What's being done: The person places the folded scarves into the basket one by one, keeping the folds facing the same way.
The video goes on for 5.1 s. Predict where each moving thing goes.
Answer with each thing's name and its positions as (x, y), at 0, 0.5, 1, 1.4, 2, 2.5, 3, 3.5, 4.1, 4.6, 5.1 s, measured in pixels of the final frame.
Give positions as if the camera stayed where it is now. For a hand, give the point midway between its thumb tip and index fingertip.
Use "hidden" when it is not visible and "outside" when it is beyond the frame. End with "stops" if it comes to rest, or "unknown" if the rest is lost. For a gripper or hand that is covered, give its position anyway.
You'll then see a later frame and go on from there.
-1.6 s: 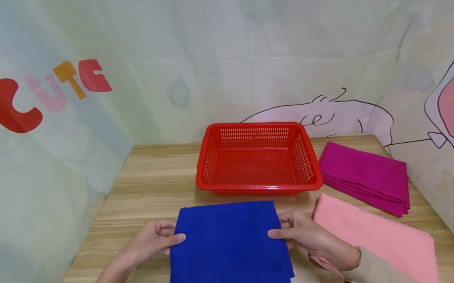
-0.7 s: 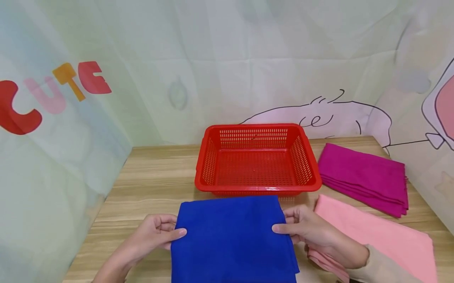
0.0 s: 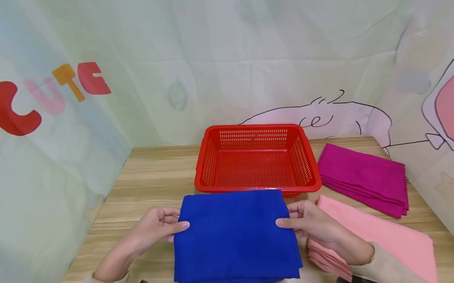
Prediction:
folded blue scarf: (236, 232) (239, 227) (241, 221) (243, 216) (245, 208) (247, 202) (251, 195) (253, 185) (257, 175) (261, 166) (261, 159)
left hand: (183, 220) (185, 213) (187, 207) (189, 201) (191, 193) (195, 187) (197, 178) (200, 167) (204, 157) (208, 147) (209, 141)
right hand: (266, 219) (269, 214) (273, 207) (276, 203) (276, 195) (278, 188) (279, 181) (282, 172) (284, 160) (286, 152) (285, 146)

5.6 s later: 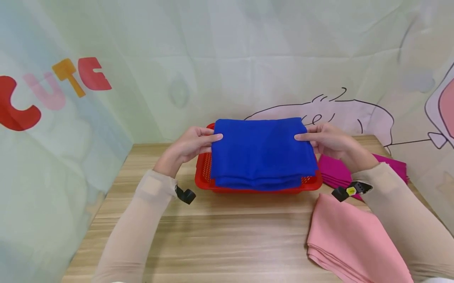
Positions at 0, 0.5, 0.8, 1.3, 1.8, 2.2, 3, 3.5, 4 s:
left hand: (211, 134) (213, 131) (214, 132) (216, 136) (219, 139) (218, 141) (219, 137) (219, 136) (222, 140)
right hand: (285, 138) (284, 134) (284, 136) (280, 138) (279, 139) (277, 142) (275, 143) (273, 143) (271, 144)

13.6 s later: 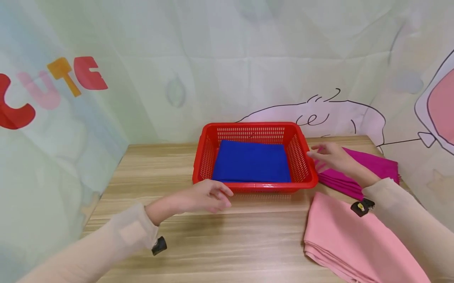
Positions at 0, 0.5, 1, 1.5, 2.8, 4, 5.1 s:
left hand: (222, 200) (234, 207) (250, 212) (263, 215) (287, 220) (305, 233) (308, 236)

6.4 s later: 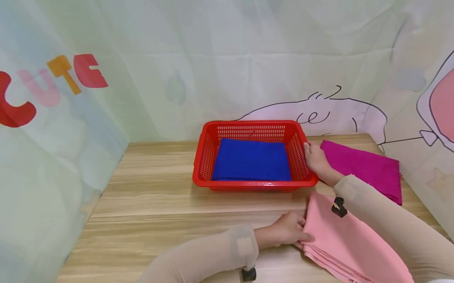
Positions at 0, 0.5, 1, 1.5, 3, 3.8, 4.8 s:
folded light pink scarf: (362, 239) (359, 240) (354, 242) (350, 242) (337, 243) (329, 243) (318, 243)
left hand: (304, 236) (300, 235) (297, 236) (292, 235) (279, 236) (271, 237) (260, 238)

